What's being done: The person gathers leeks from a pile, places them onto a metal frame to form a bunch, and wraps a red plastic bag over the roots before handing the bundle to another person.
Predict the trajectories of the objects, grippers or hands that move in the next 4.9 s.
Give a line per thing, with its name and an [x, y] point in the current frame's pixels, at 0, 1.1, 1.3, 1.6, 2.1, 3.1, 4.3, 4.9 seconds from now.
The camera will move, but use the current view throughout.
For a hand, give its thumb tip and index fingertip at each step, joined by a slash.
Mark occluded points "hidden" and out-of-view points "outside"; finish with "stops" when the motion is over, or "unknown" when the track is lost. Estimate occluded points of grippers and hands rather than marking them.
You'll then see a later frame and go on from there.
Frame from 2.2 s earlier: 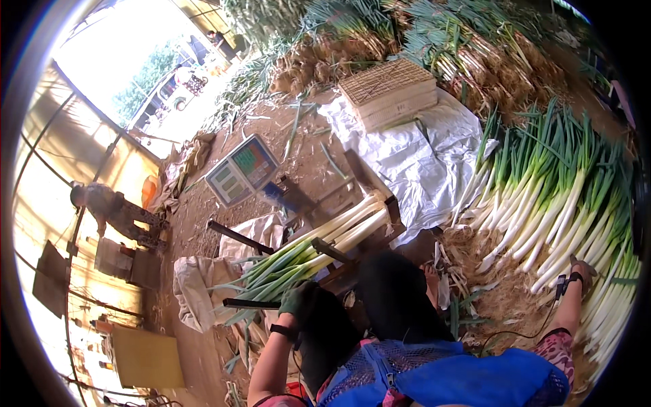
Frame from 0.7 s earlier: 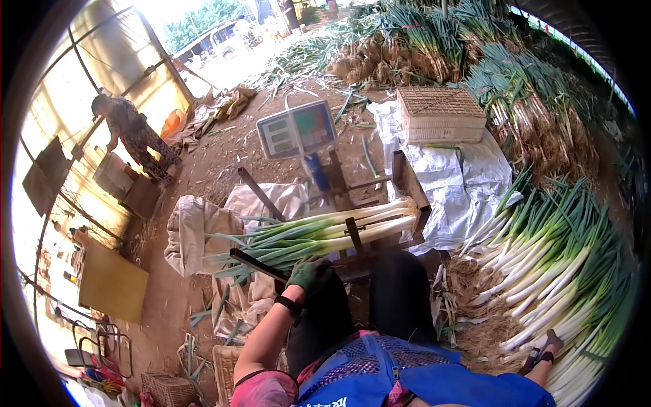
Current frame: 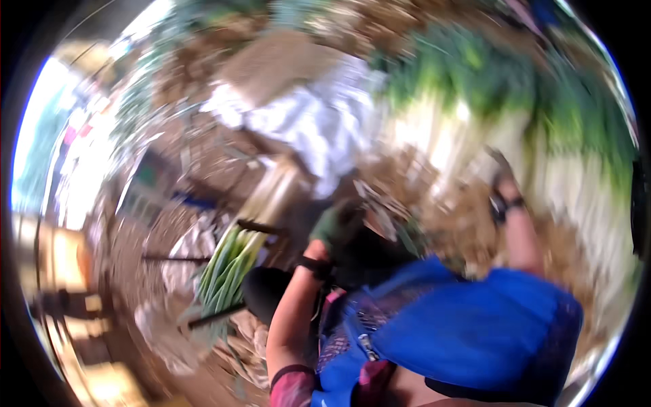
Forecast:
bunch of leeks: [507, 137] [488, 150] [482, 143] [467, 154] [464, 167] [456, 167] [171, 144] [240, 243]
left hand: [364, 213]/[364, 203] [411, 237]/[427, 225] [425, 209]/[429, 210] [419, 231]/[422, 229] [400, 252]/[400, 230] [399, 249]/[399, 228] [298, 223]/[259, 200] [244, 276]/[223, 262]
right hand: [492, 148]/[481, 149] [472, 179]/[463, 177] [464, 182]/[452, 176] [441, 193]/[417, 190] [502, 146]/[514, 147] [489, 233]/[481, 230] [189, 166]/[179, 157] [278, 200]/[256, 191]

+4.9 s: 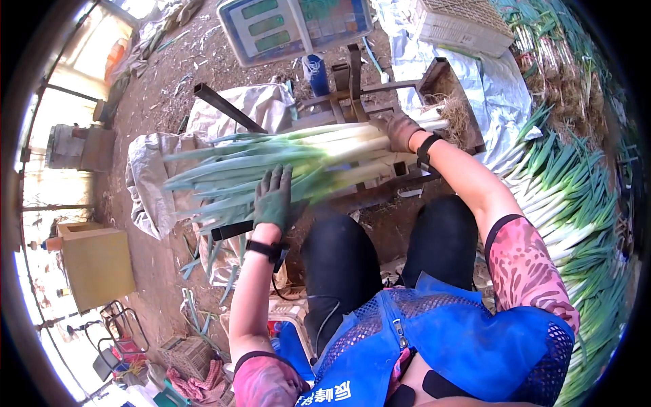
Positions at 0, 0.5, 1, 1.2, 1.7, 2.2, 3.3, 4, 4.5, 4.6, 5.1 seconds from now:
bunch of leeks: [320, 155] [318, 151] [322, 152] [314, 157] [312, 163] [301, 167] [327, 156] [334, 155] [330, 154] [335, 154] [329, 155]
left hand: [301, 197]/[287, 164] [270, 145]/[271, 132] [305, 120]/[298, 108] [305, 116]/[297, 108] [276, 137]/[271, 140] [205, 147]/[205, 155] [323, 174]/[323, 144] [338, 160]/[338, 146] [330, 134]/[325, 127] [337, 135]/[331, 125] [328, 132]/[326, 126]
right hand: [390, 143]/[373, 114] [384, 110]/[382, 97] [376, 113]/[385, 107] [367, 123]/[370, 110] [372, 124]/[371, 111] [376, 120]/[368, 108] [403, 122]/[405, 112] [418, 123]/[426, 122] [398, 137]/[402, 123] [404, 127]/[405, 114] [386, 132]/[391, 125]

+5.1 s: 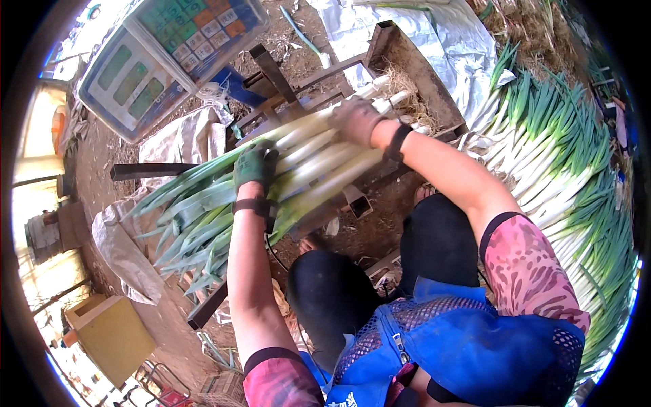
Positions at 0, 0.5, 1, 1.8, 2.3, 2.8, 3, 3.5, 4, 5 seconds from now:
bunch of leeks: hidden hidden hidden hidden hidden [562, 218] [548, 222] [557, 232] [547, 211] [563, 231]
left hand: [275, 148]/[272, 141] [264, 148]/[251, 143] [277, 141]/[271, 137] [262, 160]/[251, 148] [270, 201]/[263, 186] [346, 274]/[345, 255] [369, 268]/[373, 251] [404, 279]/[407, 261] [413, 281]/[414, 262] [492, 280]/[498, 265]
right hand: [343, 127]/[346, 116] [390, 91]/[399, 77] [405, 54]/[406, 52] [380, 124]/[378, 120] [474, 281]/[478, 275] [522, 231]/[528, 240] [501, 231]/[511, 244] [514, 236]/[510, 239] [499, 217]/[500, 223] [521, 247]/[516, 247]

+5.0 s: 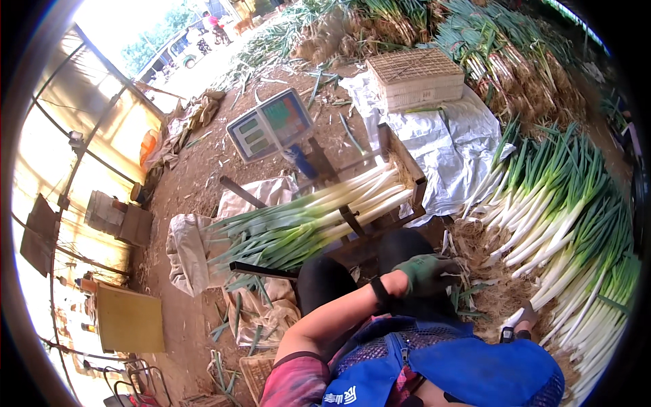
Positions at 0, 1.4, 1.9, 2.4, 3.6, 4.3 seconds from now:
bunch of leeks: [570, 267] [520, 243] [519, 253] [517, 252] [521, 266] [499, 268]
thin single leek: hidden hidden hidden hidden [516, 214] [497, 46]
left hand: [451, 280]/[457, 270] [437, 291]/[448, 285] [455, 313]/[460, 294] [451, 310]/[452, 297] [456, 312]/[460, 297] [450, 310]/[455, 296]
right hand: [525, 295]/[523, 298] [515, 241]/[504, 237] [510, 248]/[533, 248] [498, 240]/[511, 240] [511, 195]/[514, 193] [501, 13]/[513, 3]

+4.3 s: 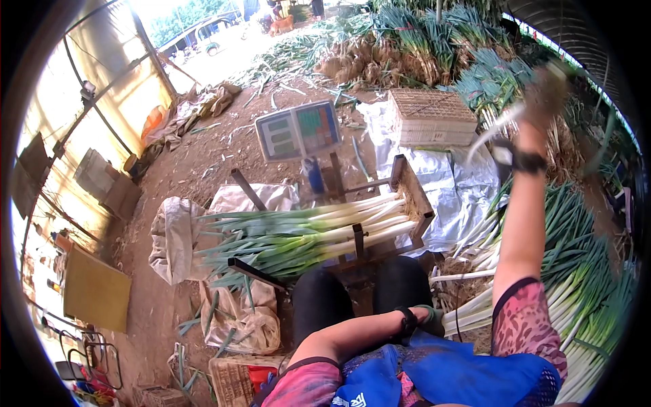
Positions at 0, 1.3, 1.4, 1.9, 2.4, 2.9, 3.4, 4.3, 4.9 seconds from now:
bunch of leeks: [486, 304] [495, 294] [498, 296] [518, 238] [396, 102] [321, 237] [316, 243] [308, 234] [316, 226]
left hand: [436, 338]/[441, 326] [439, 342]/[443, 329] [442, 342]/[443, 328] [432, 296]/[439, 268] [401, 266]/[391, 225] [302, 256]/[295, 241] [311, 256]/[305, 232] [326, 258]/[315, 228] [319, 249]/[307, 222]
right hand: [534, 79]/[546, 72] [488, 309]/[471, 301] [491, 303]/[473, 298] [507, 240]/[495, 237] [396, 145]/[398, 121] [362, 231]/[351, 214] [371, 230]/[369, 216] [403, 208]/[407, 209] [459, 298]/[461, 298]

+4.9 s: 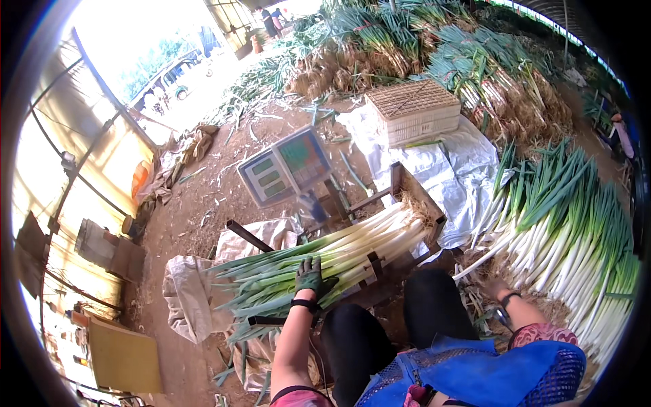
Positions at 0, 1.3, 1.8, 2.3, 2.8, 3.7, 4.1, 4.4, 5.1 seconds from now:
single long leek: [510, 238] [510, 238] [510, 238] [510, 238] [498, 238] [528, 215] [513, 203] [507, 212] [508, 231]
left hand: [330, 283]/[311, 260] [461, 301]/[465, 289] [452, 302]/[455, 290] [461, 303]/[463, 294] [459, 301]/[463, 292] [462, 305]/[467, 294] [464, 304]/[467, 294] [465, 303]/[466, 294] [459, 302]/[460, 295]
right hand: [480, 288]/[482, 287] [527, 273]/[541, 276] [518, 276]/[527, 275] [527, 253]/[546, 258] [461, 257]/[459, 266] [519, 247]/[533, 249] [514, 246]/[524, 251] [512, 252]/[521, 252] [515, 276]/[522, 273]

